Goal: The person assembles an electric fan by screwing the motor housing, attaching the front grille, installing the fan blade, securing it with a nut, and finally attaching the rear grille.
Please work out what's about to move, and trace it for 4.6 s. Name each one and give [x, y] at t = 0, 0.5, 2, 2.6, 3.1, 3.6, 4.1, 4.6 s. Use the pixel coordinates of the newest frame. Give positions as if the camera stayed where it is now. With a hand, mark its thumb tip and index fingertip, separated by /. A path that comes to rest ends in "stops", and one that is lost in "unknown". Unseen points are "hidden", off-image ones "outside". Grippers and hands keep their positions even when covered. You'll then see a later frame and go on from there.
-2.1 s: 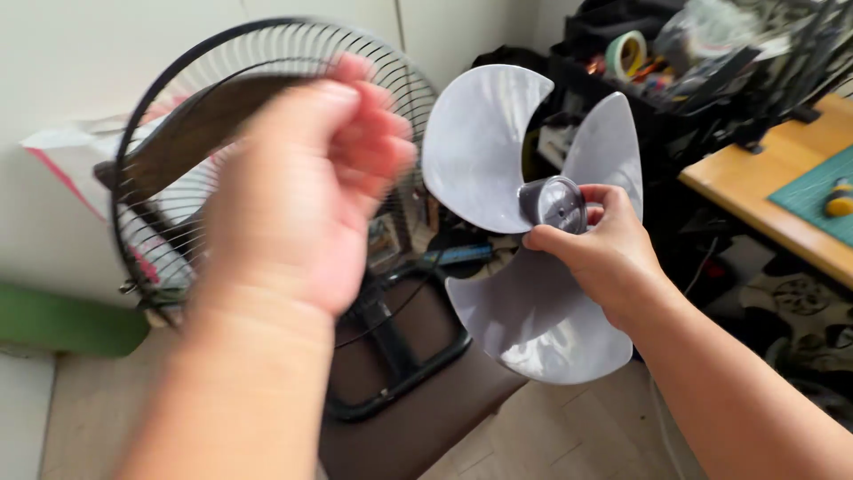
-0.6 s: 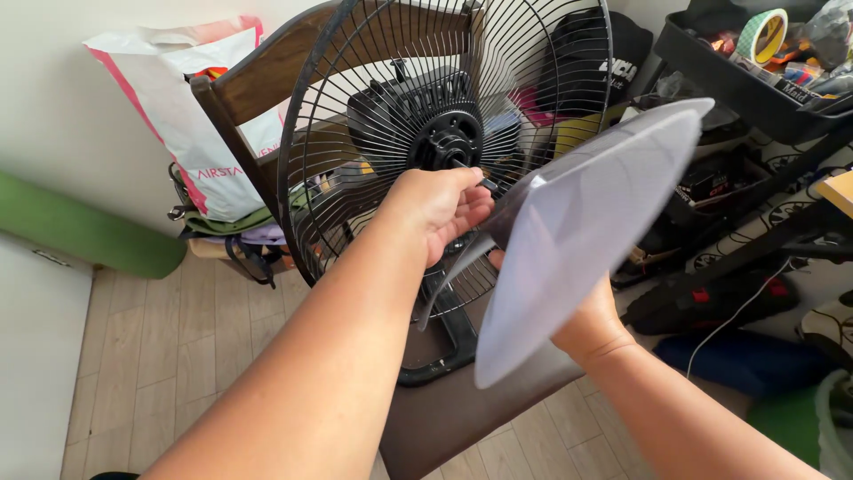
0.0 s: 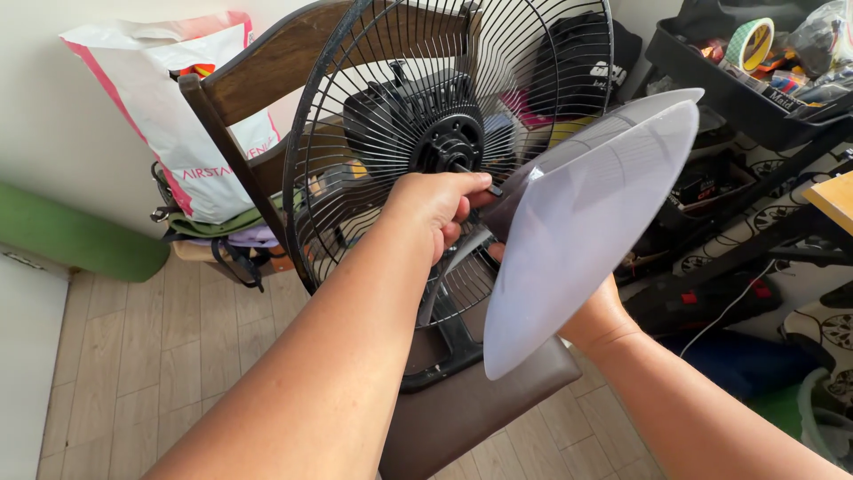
translucent gray three-blade fan propeller: [530, 216] [515, 208] [478, 179] [480, 175] [481, 173] [478, 177] [484, 182] [484, 182]
left hand: [486, 176]/[485, 194] [489, 175]/[477, 195] [323, 274]/[301, 217] [324, 279]/[306, 221] [332, 280]/[309, 223] [334, 278]/[301, 216] [495, 95]/outside outside
right hand: [499, 268]/[499, 250] [495, 253]/[552, 176] [459, 222]/[512, 140] [456, 219]/[514, 139] [461, 223]/[516, 140] [464, 233]/[517, 140] [623, 150]/[670, 113] outside

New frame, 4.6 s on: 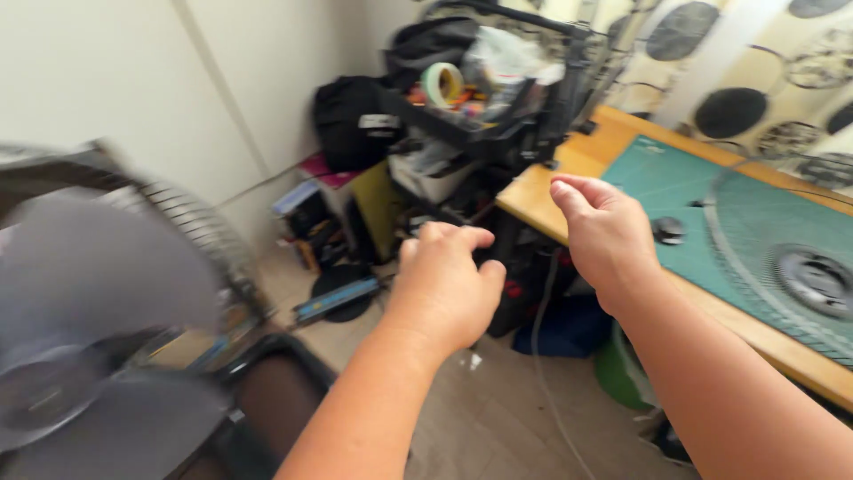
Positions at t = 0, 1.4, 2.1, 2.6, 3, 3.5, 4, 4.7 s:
translucent gray three-blade fan propeller: [53, 387] [53, 387] [53, 387] [76, 364] [71, 356] [62, 362] [52, 369] [34, 375]
black round blade nut: [668, 231] [581, 194] [9, 426] outside outside outside outside outside
left hand: [494, 264]/[487, 230] [540, 216]/[523, 206] [82, 459]/[118, 449] outside/[2, 452] outside/[7, 451] outside/[8, 454] stops
right hand: [554, 187]/[553, 183] [571, 202]/[581, 193] [113, 381]/[155, 338] [95, 405]/[117, 351] [84, 393]/[124, 341] [86, 403]/[110, 343] [43, 387]/[110, 332] [43, 367]/[111, 323]

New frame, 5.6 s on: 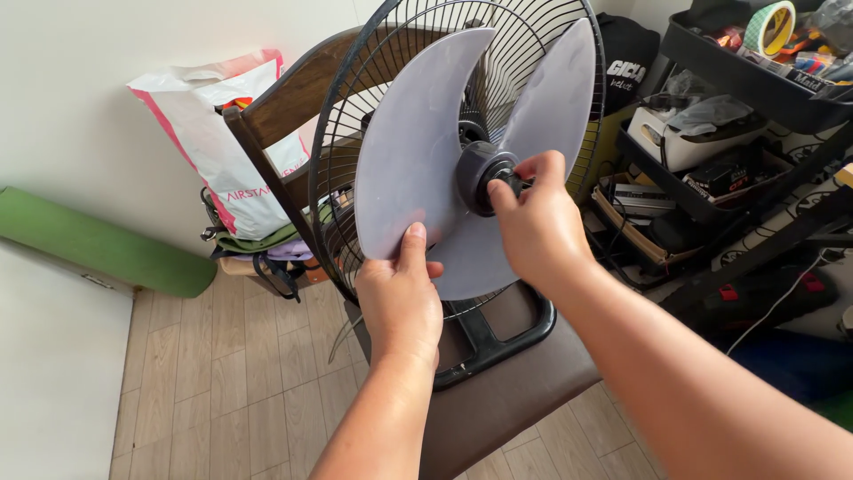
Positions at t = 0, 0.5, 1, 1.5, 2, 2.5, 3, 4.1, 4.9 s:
translucent gray three-blade fan propeller: [480, 175] [474, 180] [475, 180] [476, 181] [463, 189] stops
left hand: [416, 228]/[425, 228] [416, 233]/[426, 241] [414, 234]/[423, 236] [414, 228]/[424, 231] [424, 242]/[414, 235] [841, 243]/[820, 232] outside outside outside
right hand: [492, 185]/[524, 178] [509, 172]/[505, 198] [487, 184]/[522, 188] [486, 190]/[522, 190] [533, 188]/[559, 185] outside outside outside outside

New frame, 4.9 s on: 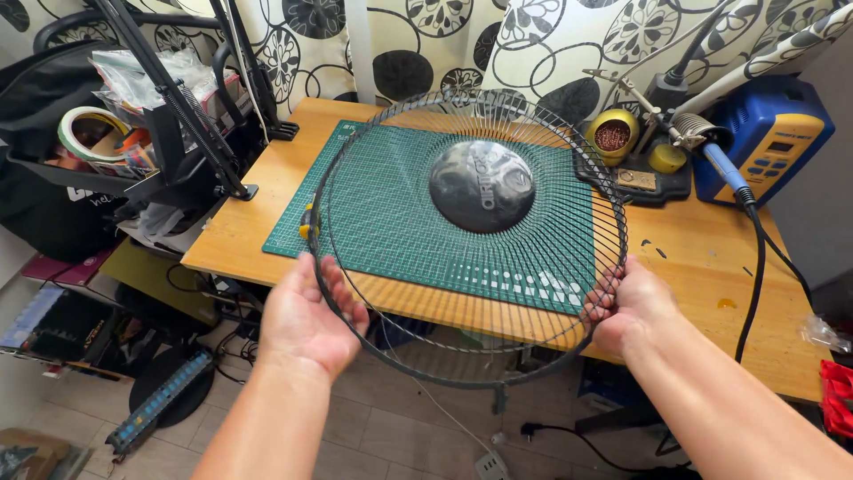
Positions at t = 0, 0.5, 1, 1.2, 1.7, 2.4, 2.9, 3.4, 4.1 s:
black wire front grille with logo cap: [477, 200] [473, 156] [409, 151] [369, 200] [158, 390] outside outside outside outside
left hand: [300, 254]/[324, 265] [350, 307]/[419, 296] [247, 296]/[313, 321] [176, 334]/[244, 369] outside unknown
right hand: [623, 254]/[622, 278] [558, 270]/[532, 303] [612, 252]/[582, 260] [601, 161]/[585, 177] [299, 226]/[290, 265] outside outside outside outside

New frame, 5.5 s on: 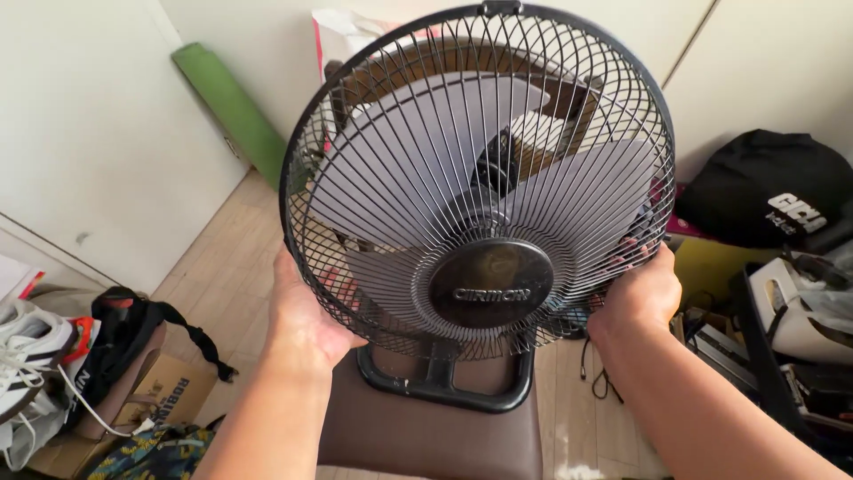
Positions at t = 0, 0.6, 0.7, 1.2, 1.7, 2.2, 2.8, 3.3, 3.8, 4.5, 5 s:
black wire front grille with logo cap: [488, 260] [487, 267] [485, 268] [482, 272] [482, 264] [476, 275] [474, 258] [473, 253] [489, 244] [484, 251] [479, 239]
left hand: [288, 228]/[356, 233] [264, 272]/[312, 248] [264, 270]/[310, 247] [256, 269]/[295, 263] [263, 260]/[295, 267] [260, 260]/[305, 258] [373, 338]/[374, 319] [423, 331]/[422, 319] [439, 320]/[446, 316] [439, 323]/[452, 324] [421, 371]/[432, 370]
right hand: [659, 242]/[625, 226] [648, 231]/[654, 220] [646, 227]/[653, 219] [643, 229]/[653, 213] [646, 222]/[645, 208] [643, 244]/[634, 223] [566, 326]/[542, 317] [500, 344]/[500, 324] [484, 329]/[480, 323] [494, 333]/[487, 318] [494, 326]/[494, 324]

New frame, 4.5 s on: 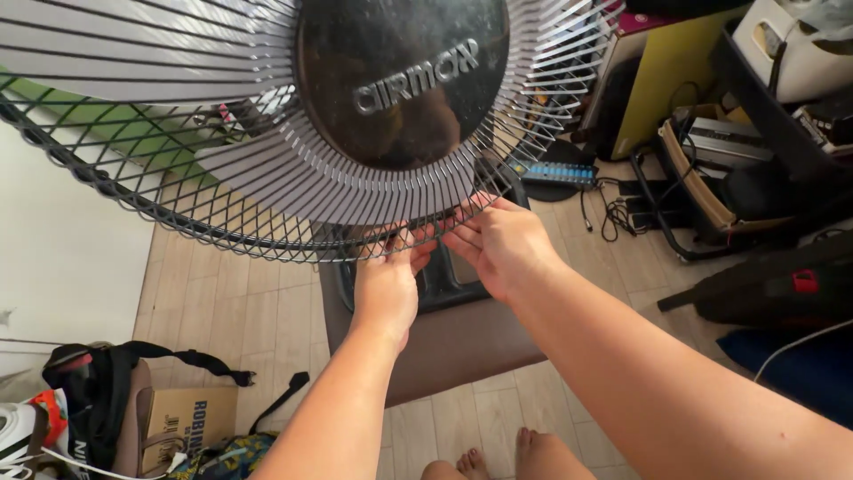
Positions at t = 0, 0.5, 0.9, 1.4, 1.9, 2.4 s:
black wire front grille with logo cap: [397, 77] [380, 59] [424, 64] [403, 97] stops
left hand: [404, 226]/[420, 222] [411, 291]/[423, 283] [381, 262]/[388, 244] [351, 270]/[342, 246] [342, 293]/[312, 268] [334, 308]/[316, 289]
right hand: [472, 209]/[458, 195] [468, 199]/[468, 197] [483, 221]/[474, 203] [521, 223]/[514, 201] [528, 211]/[515, 187] [521, 191]/[506, 211]

